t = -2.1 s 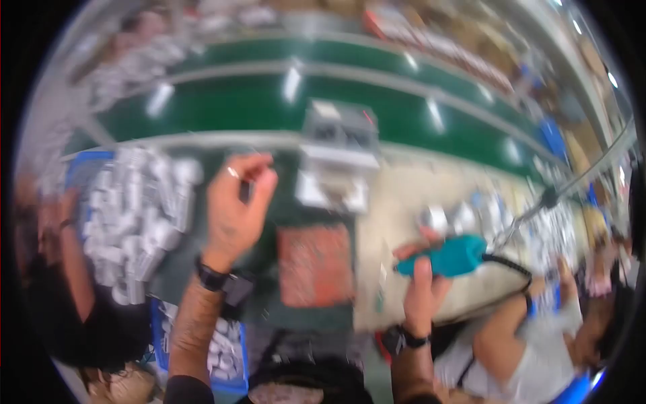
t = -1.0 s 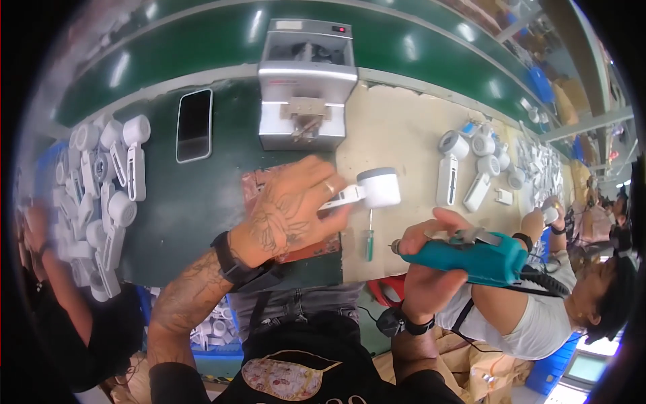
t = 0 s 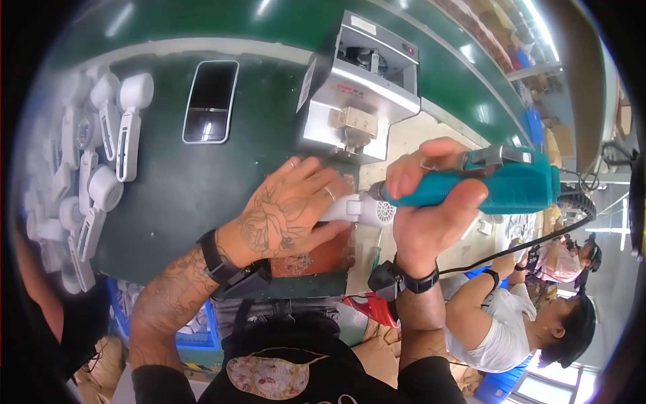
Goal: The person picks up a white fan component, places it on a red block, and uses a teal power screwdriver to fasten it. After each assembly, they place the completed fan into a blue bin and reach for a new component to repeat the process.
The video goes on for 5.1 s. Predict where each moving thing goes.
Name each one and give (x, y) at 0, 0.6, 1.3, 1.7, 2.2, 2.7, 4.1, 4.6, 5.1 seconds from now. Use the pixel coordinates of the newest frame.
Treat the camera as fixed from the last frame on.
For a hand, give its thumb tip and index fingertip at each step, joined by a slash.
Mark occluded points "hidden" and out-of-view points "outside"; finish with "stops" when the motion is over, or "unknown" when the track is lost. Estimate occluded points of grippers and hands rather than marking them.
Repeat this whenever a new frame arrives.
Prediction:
teal power screwdriver: (476, 184) (463, 186) (459, 124) (475, 222) (467, 217) (477, 296) (478, 287) (482, 137) (468, 169)
white handheld fan: (351, 209) (351, 211) (353, 210) (354, 207) (357, 206) (227, 206) hidden hidden hidden
white handheld fan: (453, 197) (453, 197) (453, 197) (453, 197) (453, 197) (453, 197) (414, 217) (353, 216) (349, 212)
left hand: (336, 226)/(347, 189) (335, 225)/(348, 187) (342, 227)/(348, 191) (340, 214)/(345, 190) (341, 211)/(349, 191) (224, 214)/(213, 184) (401, 220)/(395, 208) (343, 227)/(347, 194) (341, 226)/(347, 192)
right hand: (491, 199)/(423, 144) (455, 190)/(406, 167) (446, 110)/(400, 99) (482, 241)/(422, 183) (458, 227)/(412, 196) (503, 316)/(467, 269) (473, 306)/(444, 261) (479, 123)/(425, 106) (472, 172)/(414, 137)

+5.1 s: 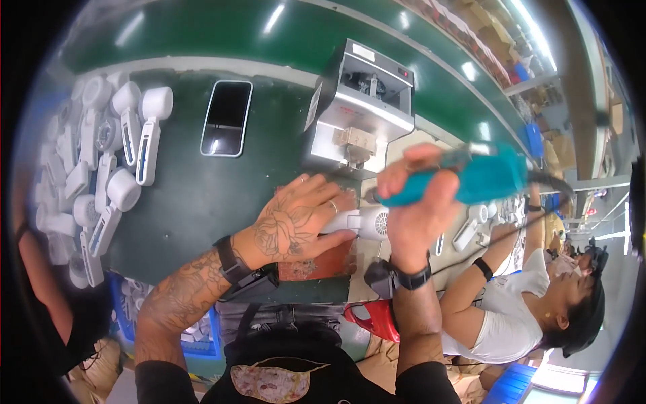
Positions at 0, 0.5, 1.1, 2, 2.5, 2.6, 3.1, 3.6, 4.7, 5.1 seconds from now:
teal power screwdriver: (456, 180) (447, 203) (462, 159) (454, 232) (446, 229) (445, 224) (471, 287) (466, 315) (471, 265) (465, 253)
white handheld fan: (352, 222) (352, 224) (355, 222) (350, 223) (346, 220) (346, 224) (72, 148) hidden hidden hidden
white handheld fan: hidden hidden hidden (437, 199) (437, 199) (437, 199) (437, 199) (437, 199) (364, 234) (354, 236)
left hand: (345, 235)/(351, 204) (345, 238)/(350, 203) (343, 235)/(350, 201) (340, 231)/(350, 201) (338, 228)/(348, 200) (340, 232)/(350, 206) (75, 167)/(65, 154) (417, 215)/(407, 196) (350, 242)/(359, 225) (349, 251)/(354, 223)
right hand: (457, 181)/(409, 153) (439, 208)/(401, 182) (452, 149)/(415, 130) (455, 244)/(415, 204) (432, 232)/(402, 215) (437, 224)/(409, 210) (494, 291)/(462, 266) (455, 330)/(428, 295) (466, 272)/(427, 228) (476, 270)/(431, 217)

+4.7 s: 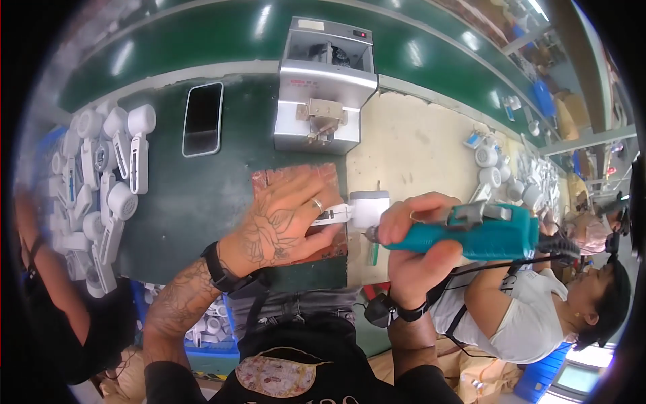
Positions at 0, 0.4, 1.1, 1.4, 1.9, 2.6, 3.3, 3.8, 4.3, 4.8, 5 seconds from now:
teal power screwdriver: (464, 233) (445, 216) (443, 222) (446, 219) (450, 216) (423, 94) (437, 141) (424, 148) (427, 102) (430, 121) (451, 190)
white handheld fan: (345, 212) (336, 216) (332, 218) (333, 220) (332, 218) (339, 202) stops
left hand: (331, 223)/(336, 203) (333, 232)/(333, 202) (331, 232)/(322, 215) (332, 237)/(322, 220) (329, 229)/(325, 205) (327, 217)/(330, 186) (331, 216)/(334, 180) (334, 221)/(335, 189) (328, 219)/(333, 185) (322, 212)/(328, 182) (327, 215)/(336, 188)
right hand: (452, 242)/(408, 195) (459, 238)/(399, 178) (428, 247)/(384, 172) (426, 245)/(382, 173) (427, 239)/(381, 175) (405, 77)/(362, 77) (409, 131)/(378, 123) (390, 148)/(370, 151) (389, 83)/(364, 88) (397, 101)/(368, 110) (428, 200)/(392, 164)

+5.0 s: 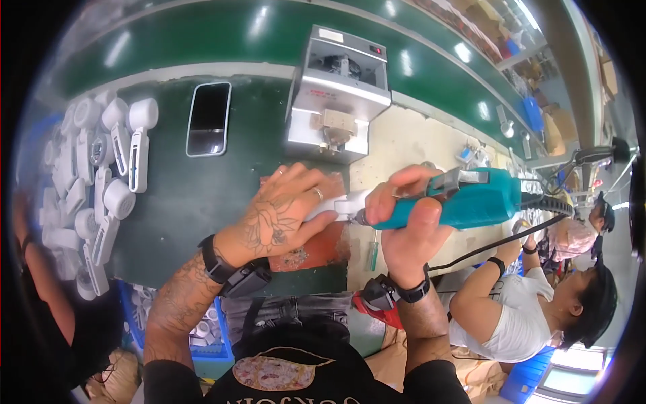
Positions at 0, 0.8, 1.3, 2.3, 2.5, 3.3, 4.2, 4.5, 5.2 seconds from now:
teal power screwdriver: (449, 202) (424, 195) (452, 276) (458, 308) (458, 285) (443, 211) (441, 166) (433, 174) (427, 153)
white handheld fan: (341, 207) (326, 211) (56, 179) hidden hidden hidden hidden hidden hidden
white handheld fan: (429, 213) (429, 213) (429, 213) (426, 177) (420, 197) (337, 215) (337, 206) stops
left hand: (329, 219)/(338, 194) (322, 219)/(330, 195) (62, 201)/(55, 190) (426, 201)/(412, 187) (415, 203)/(411, 188) (333, 226)/(333, 203) (331, 221)/(338, 189) stops
right hand: (434, 210)/(398, 178) (402, 193)/(381, 183) (466, 292)/(432, 251) (444, 330)/(423, 281) (451, 303)/(427, 256) (453, 234)/(389, 171) (447, 170)/(393, 139) (427, 183)/(383, 150) (410, 143)/(378, 137)

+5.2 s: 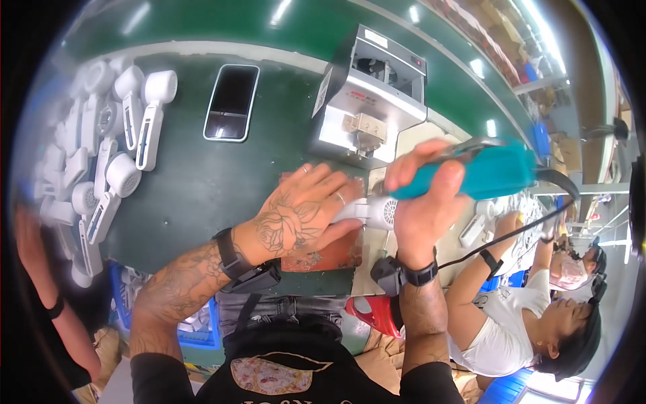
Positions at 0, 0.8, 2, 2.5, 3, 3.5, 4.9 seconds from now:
teal power screwdriver: (466, 174) (471, 223) (482, 265) (473, 304) (471, 325) (504, 274) (466, 198)
white handheld fan: (359, 210) (361, 211) (36, 173) hidden hidden hidden hidden
white handheld fan: hidden (457, 186) (457, 186) (457, 186) (461, 182) (379, 220) (361, 215)
left hand: (351, 225)/(359, 193) (347, 221)/(357, 187) (63, 165)/(55, 151) (379, 195)/(388, 169) (454, 193)/(446, 180) (354, 218)/(358, 203) (350, 227)/(357, 187)
right hand: (455, 162)/(417, 148) (464, 232)/(422, 188) (505, 274)/(475, 238) (465, 320)/(444, 272) (453, 343)/(443, 294) (510, 287)/(468, 236) (448, 196)/(417, 177)

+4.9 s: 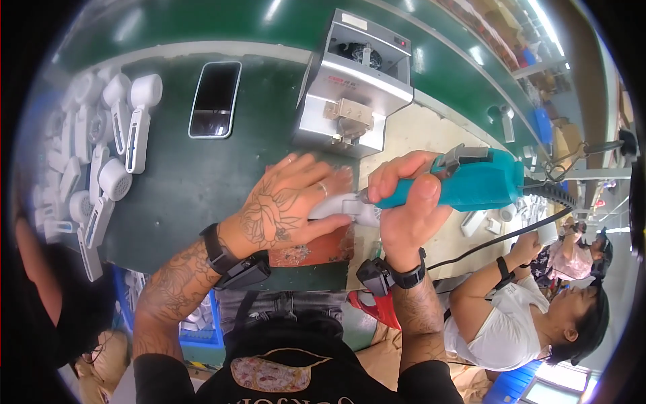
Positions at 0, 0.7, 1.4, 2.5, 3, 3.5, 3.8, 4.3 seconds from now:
teal power screwdriver: (454, 184) (445, 102) (459, 212) (474, 290) (472, 293) (460, 316) (460, 309) (461, 277)
white handheld fan: (346, 207) (346, 202) (343, 203) (77, 151) hidden hidden hidden hidden
white handheld fan: hidden hidden (436, 188) (436, 188) (436, 188) (436, 188) (473, 194) (464, 222)
left hand: (339, 221)/(343, 179) (336, 214)/(340, 189) (331, 214)/(341, 177) (88, 178)/(77, 161) (143, 108)/(130, 83) (451, 203)/(431, 187) (445, 191)/(426, 175) (402, 219)/(403, 201)
right hand: (431, 183)/(401, 164) (417, 85)/(391, 81) (449, 220)/(414, 179) (484, 310)/(453, 257) (457, 310)/(437, 265) (426, 326)/(427, 288) (439, 327)/(423, 282) (440, 288)/(425, 248)

